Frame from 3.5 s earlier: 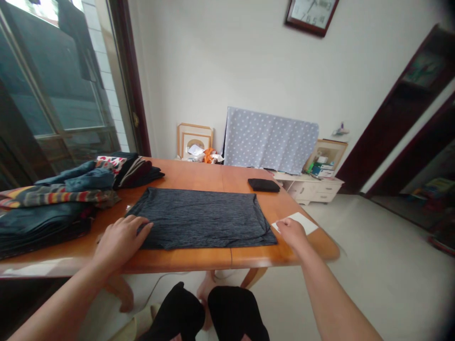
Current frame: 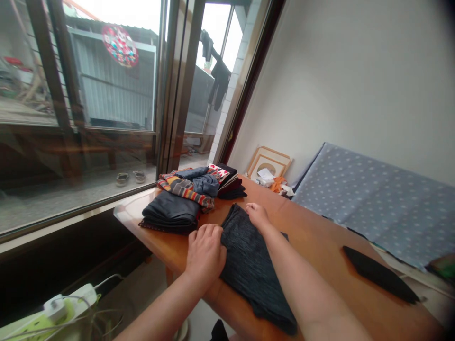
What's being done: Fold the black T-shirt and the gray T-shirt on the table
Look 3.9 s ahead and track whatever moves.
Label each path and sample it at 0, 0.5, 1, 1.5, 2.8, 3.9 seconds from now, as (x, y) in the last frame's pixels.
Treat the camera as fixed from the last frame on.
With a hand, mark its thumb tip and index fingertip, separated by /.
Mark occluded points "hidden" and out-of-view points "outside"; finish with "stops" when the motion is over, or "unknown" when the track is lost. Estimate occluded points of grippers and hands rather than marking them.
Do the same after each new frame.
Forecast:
dark gray heathered T-shirt: (255, 268) (260, 265) (260, 265) (264, 262) (300, 292) (275, 259)
left hand: (220, 246)/(225, 237) (234, 251)/(236, 238) (244, 258)/(247, 252) (283, 328)/(275, 301) (239, 304)/(252, 299) unknown

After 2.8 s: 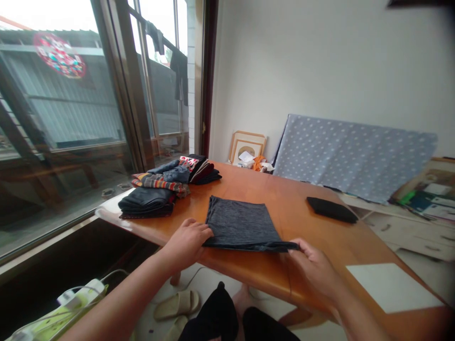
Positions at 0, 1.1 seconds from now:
right hand: (291, 250)/(284, 248) (268, 206)/(268, 213)

